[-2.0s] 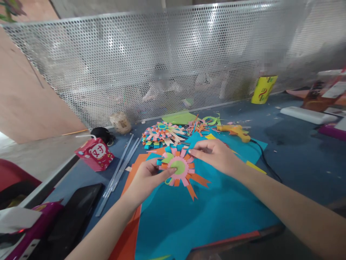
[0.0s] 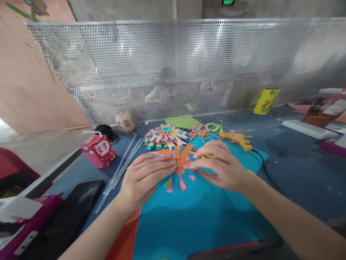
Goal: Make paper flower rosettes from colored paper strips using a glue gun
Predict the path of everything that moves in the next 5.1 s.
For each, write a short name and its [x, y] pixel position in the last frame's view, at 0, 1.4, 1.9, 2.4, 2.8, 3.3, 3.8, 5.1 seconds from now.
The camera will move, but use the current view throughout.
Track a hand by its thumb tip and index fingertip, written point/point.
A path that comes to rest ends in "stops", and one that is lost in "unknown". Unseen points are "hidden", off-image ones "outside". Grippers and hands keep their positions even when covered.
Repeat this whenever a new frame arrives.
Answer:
pink, orange and blue paper rosette: [178, 168] [161, 148] [158, 147] [162, 149] [160, 148] [160, 147] [158, 146] hidden
yellow hot glue gun: [238, 139] [222, 116] [207, 129] [200, 134] [201, 135] [201, 133] [202, 134] [239, 132]
left hand: [166, 175]/[177, 170] [149, 156]/[160, 153] [149, 154]/[157, 150] [153, 157]/[161, 154] [151, 155]/[160, 153] [150, 155]/[159, 152] [148, 154]/[157, 151] unknown
right hand: [197, 169]/[192, 164] [222, 132]/[234, 118] [214, 142]/[221, 126] [210, 144]/[213, 131] [211, 144]/[213, 133] [214, 144]/[212, 130] [215, 143]/[213, 132] [238, 133]/[245, 135]

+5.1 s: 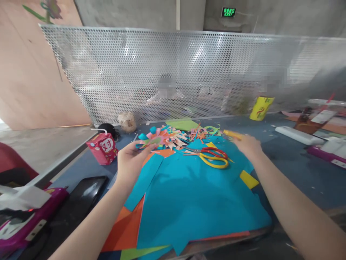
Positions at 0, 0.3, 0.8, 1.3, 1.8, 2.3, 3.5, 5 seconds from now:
pink, orange and blue paper rosette: hidden [162, 144] [177, 156] [176, 156] [175, 154] [177, 158] [178, 161] [179, 161]
right hand: [235, 136]/[241, 138] [222, 133]/[224, 129] [192, 158]/[190, 145] [198, 155]/[197, 141] [196, 161]/[195, 143] [198, 163]/[196, 149] [200, 165]/[192, 151] [200, 160]/[194, 160]

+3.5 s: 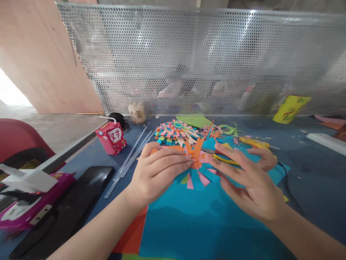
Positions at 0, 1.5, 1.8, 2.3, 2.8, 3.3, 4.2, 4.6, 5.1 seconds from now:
left hand: [180, 168]/[192, 166] [180, 167]/[192, 165] [180, 168]/[192, 165] [196, 171]/[193, 167] [196, 172]/[193, 168] [194, 169]/[191, 165] [179, 168]/[191, 166] stops
right hand: [220, 171]/[217, 154] [221, 165]/[214, 164] [220, 165]/[213, 162] [224, 151]/[224, 138] [218, 155]/[218, 151] [219, 151]/[221, 138] [220, 167]/[214, 165] stops

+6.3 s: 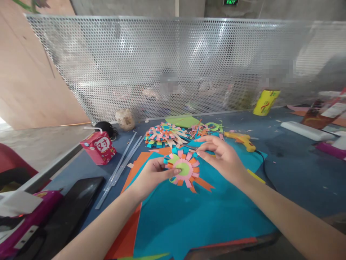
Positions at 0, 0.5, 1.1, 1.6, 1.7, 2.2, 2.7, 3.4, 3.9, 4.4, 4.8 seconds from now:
pink, orange and blue paper rosette: [183, 169] [174, 159] [175, 169] stops
yellow hot glue gun: [241, 139] [241, 139] [241, 139] [241, 139] [241, 139] [240, 136] [236, 117] [240, 115] [242, 118] [251, 112] [246, 136]
left hand: [182, 172]/[180, 168] [173, 160]/[169, 162] [174, 172]/[179, 158] [182, 175]/[186, 169] [181, 175]/[185, 170] [182, 166]/[180, 157] [203, 121]/[200, 119] [213, 113]/[206, 111] [211, 114]/[207, 114] [194, 124]/[193, 122] [179, 136]/[174, 131]
right hand: [197, 152]/[197, 144] [212, 137]/[207, 131] [210, 140]/[202, 130] [199, 152]/[187, 144] [204, 146]/[196, 139] [241, 140]/[244, 140] [237, 127]/[239, 130] [240, 126]/[241, 129] [241, 127]/[242, 131] [250, 122]/[250, 125] [248, 138]/[254, 140]

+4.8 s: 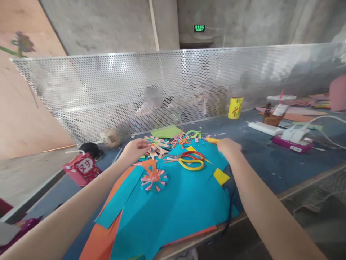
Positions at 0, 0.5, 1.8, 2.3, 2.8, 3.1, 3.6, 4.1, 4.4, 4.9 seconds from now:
yellow hot glue gun: [215, 141] [215, 144] [215, 149] stops
left hand: [154, 149]/[151, 145] [144, 141]/[145, 137] [147, 163]/[148, 161] [170, 198]/[176, 202] [156, 184]/[158, 171] [158, 191]/[167, 175] [170, 187]/[168, 165] [169, 182]/[163, 159] [158, 181]/[162, 176] [154, 171]/[157, 167]
right hand: [218, 142]/[223, 143] [222, 153]/[227, 147] [167, 178]/[172, 184] unknown

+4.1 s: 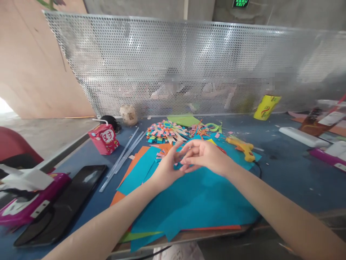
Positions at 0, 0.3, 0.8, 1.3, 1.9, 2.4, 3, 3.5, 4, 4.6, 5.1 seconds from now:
left hand: [193, 169]/[187, 144] [190, 166]/[192, 162] [181, 155]/[182, 152] [196, 177]/[196, 176] [182, 152]/[184, 152] [175, 150]/[176, 150] [175, 149]/[174, 151] [173, 148]/[173, 149] [176, 150]/[176, 152] [175, 150]/[175, 151] [199, 177]/[201, 155]
right hand: [184, 160]/[184, 151] [194, 139]/[192, 135] [223, 172]/[210, 169] [214, 185]/[203, 175] [198, 136]/[196, 138] [190, 138]/[191, 135] [190, 139]/[190, 135] [201, 128]/[199, 124] [206, 144]/[201, 142] [202, 136]/[202, 131] [201, 142]/[203, 136]

